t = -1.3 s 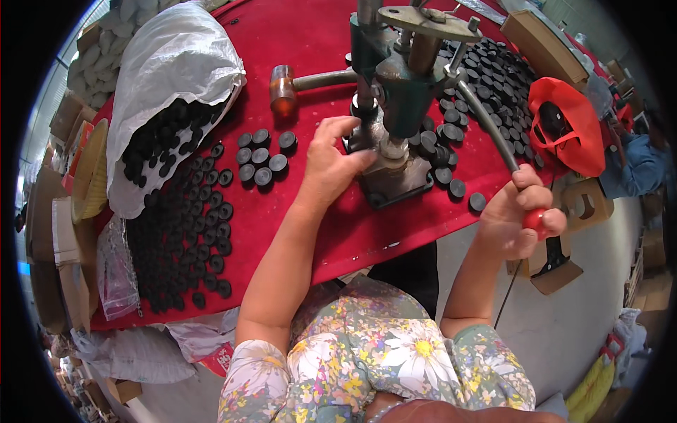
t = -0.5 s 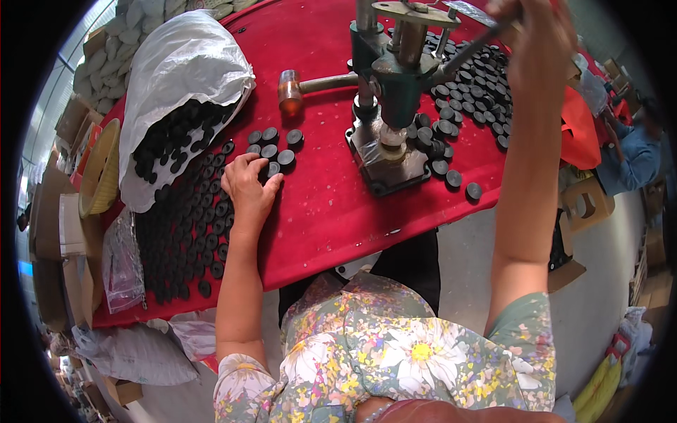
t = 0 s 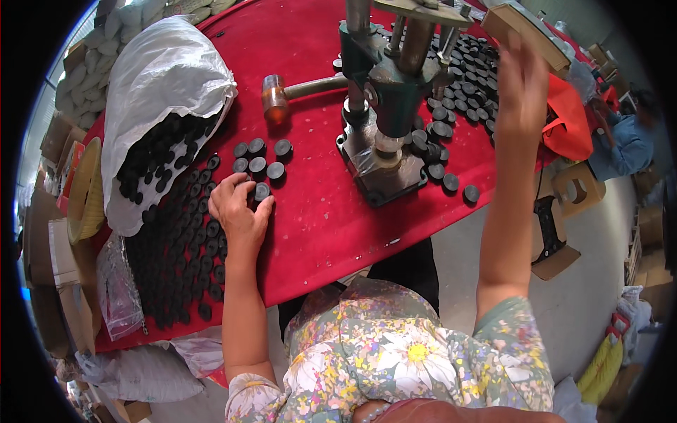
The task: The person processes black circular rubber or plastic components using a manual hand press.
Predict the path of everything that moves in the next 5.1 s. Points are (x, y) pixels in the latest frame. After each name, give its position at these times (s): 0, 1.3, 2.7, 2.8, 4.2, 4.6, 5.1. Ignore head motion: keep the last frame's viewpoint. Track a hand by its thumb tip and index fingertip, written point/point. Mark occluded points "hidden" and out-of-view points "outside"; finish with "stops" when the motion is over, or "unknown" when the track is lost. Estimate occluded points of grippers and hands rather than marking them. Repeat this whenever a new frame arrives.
press lever with red knob: (451, 38) (451, 38) (466, 19) (471, 19) (515, 75) (456, 36) (454, 40)
black round cap: (260, 191) (280, 199) (374, 153) (377, 152) hidden hidden hidden
black round cap: (276, 171) (276, 171) (276, 171) (276, 171) (281, 168) (322, 165) (383, 147)
left hand: (267, 200)/(254, 184) (284, 210)/(273, 192) (394, 163)/(380, 141) (395, 163)/(383, 141) (288, 178)/(275, 161) (331, 173)/(316, 156) (402, 158)/(388, 138)
right hand: (502, 63)/(510, 39) (396, 111)/(400, 102) outside outside (606, 80)/(573, 48) outside outside

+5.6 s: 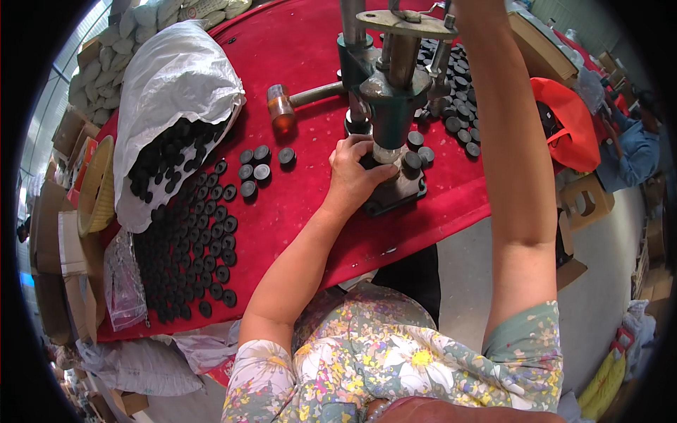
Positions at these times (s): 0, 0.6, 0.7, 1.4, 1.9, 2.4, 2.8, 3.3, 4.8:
press lever with red knob: (442, 48) (477, 140) (492, 124) (454, 50) (439, 53) (494, 110) (495, 111) (447, 46) (480, 136)
black round cap: (249, 189) (249, 189) (251, 188) (264, 184) (371, 162) (371, 159) hidden hidden hidden
left hand: (395, 171)/(382, 149) (277, 190)/(261, 163) (263, 200)/(249, 178) (274, 194)/(258, 181) (391, 172)/(378, 153) (383, 175)/(372, 143) (268, 175)/(255, 161) (273, 179)/(259, 166) (348, 161)/(335, 131)
right hand: outside (538, 245)/(534, 218) (570, 228)/(560, 190) outside outside (590, 195)/(582, 147) (596, 191)/(589, 138) outside (547, 233)/(548, 199)

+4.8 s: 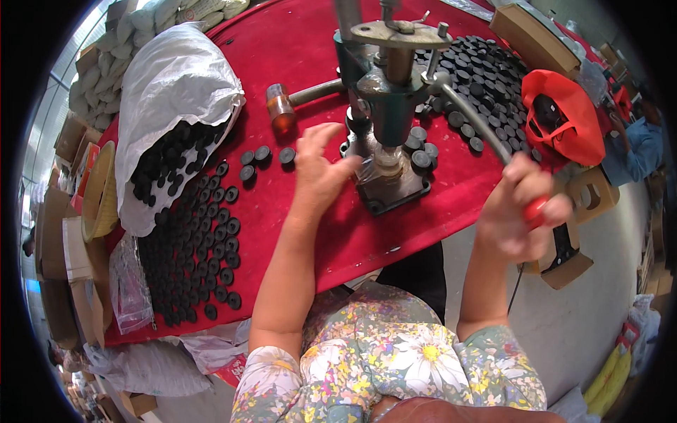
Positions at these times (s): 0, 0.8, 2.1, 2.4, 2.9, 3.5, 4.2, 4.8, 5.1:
press lever with red knob: (484, 132) (440, 47) (479, 136) (483, 132) (487, 131) (494, 72) (443, 45) (444, 49) (476, 46)
black round cap: (287, 157) (311, 157) hidden hidden hidden hidden hidden hidden hidden
black round cap: (248, 173) (248, 173) (248, 173) (248, 173) (253, 170) (314, 164) (380, 161) (377, 160) (372, 162)
left hand: (352, 159)/(339, 129) (324, 163)/(308, 149) (328, 158)/(318, 128) (241, 179)/(228, 161) (260, 184)/(243, 169) (331, 167)/(312, 157) (402, 170)/(385, 149) (397, 171)/(385, 149) (388, 173)/(376, 149)
right hand: (553, 232)/(554, 197) outside (535, 243)/(545, 208) (534, 235)/(544, 212) (533, 223)/(542, 204) (581, 46)/(555, 23) outside outside outside

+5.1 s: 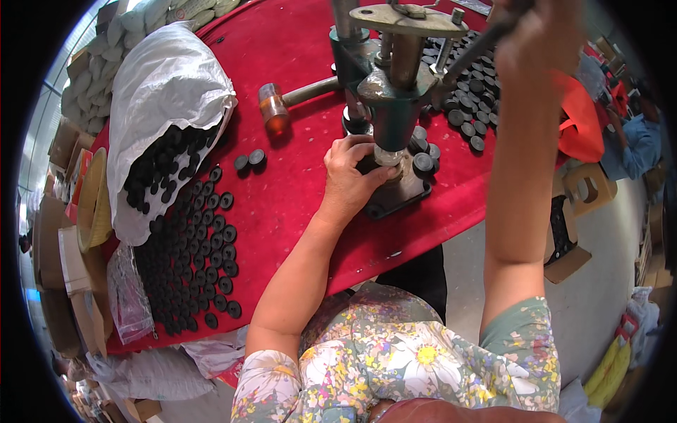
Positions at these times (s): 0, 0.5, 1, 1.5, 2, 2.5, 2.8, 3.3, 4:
press lever with red knob: (481, 44) (502, 98) (500, 83) (501, 113) (445, 47) (438, 49) (474, 46) (482, 137) (448, 45)
black round cap: (256, 158) (256, 158) (256, 158) (260, 154) (317, 150) (373, 162) (366, 165) hidden hidden
black round cap: (241, 163) (241, 163) (241, 163) (241, 163) (241, 163) (241, 163) (241, 163) (241, 163) (255, 161)
left hand: (384, 174)/(371, 150) (388, 176)/(376, 145) (372, 169)/(364, 138) (259, 160)/(249, 148) (328, 160)/(312, 143) (395, 172)/(380, 148) (391, 176)/(377, 150) (322, 150)/(303, 123) (264, 170)/(250, 158)

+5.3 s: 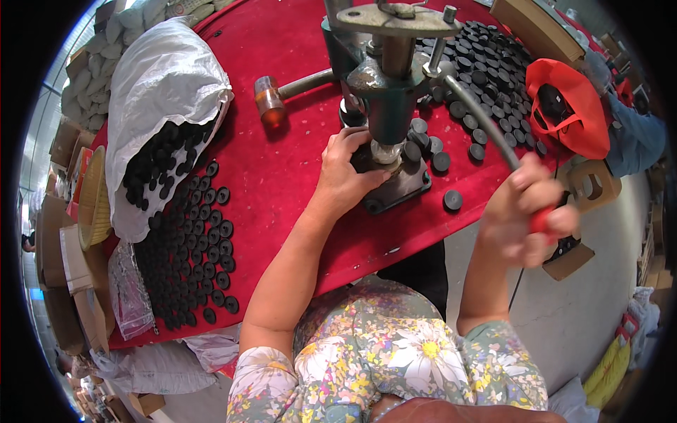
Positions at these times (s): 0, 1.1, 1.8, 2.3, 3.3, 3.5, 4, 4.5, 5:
press lever with red knob: (487, 125) (295, 27) stops
bunch of black caps: (425, 146) (423, 146) (421, 121) (402, 101) hidden hidden hidden hidden hidden
left hand: (385, 174)/(372, 137) (343, 172)/(350, 143) (341, 177)/(350, 150) (337, 177)/(348, 152) (340, 175)/(350, 155) (342, 174)/(352, 154) (343, 164)/(351, 141) (245, 238)/(236, 213) (220, 288)/(212, 275)
right hand: (544, 260)/(562, 214) (431, 183)/(438, 146) (409, 109)/(409, 100) (384, 104)/(380, 101) (502, 109)/(523, 116) (507, 99)/(525, 105) (456, 112)/(471, 89) (421, 109)/(424, 91) (411, 146)/(404, 117)

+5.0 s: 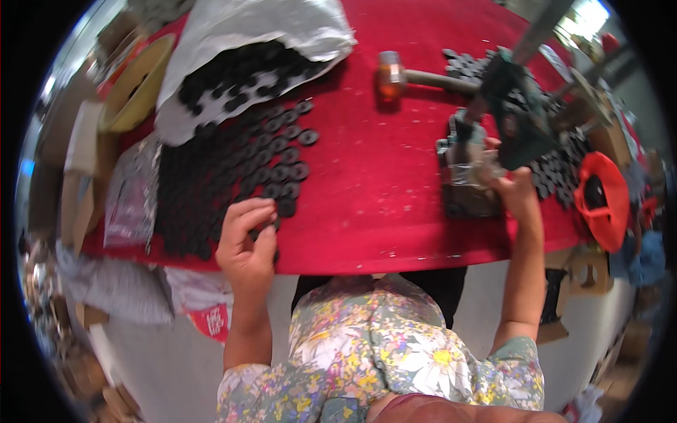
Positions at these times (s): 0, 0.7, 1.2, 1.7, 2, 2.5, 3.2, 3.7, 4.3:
bunch of hollow black discs: (279, 196) (265, 217) (251, 203) (316, 178) (286, 201) stops
bunch of hollow black discs: hidden (218, 211) (218, 211) (218, 211) (218, 211) (221, 206) (250, 190) (284, 197) (288, 198)
hollow black disc: hidden hidden hidden hidden hidden hidden hidden (310, 103) (335, 97)
left hand: (268, 229)/(269, 211) (295, 250)/(249, 224) (308, 223)/(264, 193) (391, 211)/(354, 163) (337, 207)/(299, 165) (269, 208)/(238, 181) (270, 221)/(236, 194) (295, 223)/(262, 191) (258, 163)/(253, 147)
right hand: (488, 175)/(490, 148) (509, 212)/(515, 193) (281, 194)/(267, 170) (373, 172)/(359, 148) (348, 169)/(336, 141) (314, 165)/(305, 153) (269, 186)/(257, 161) (310, 140)/(306, 125) (328, 94)/(335, 93)

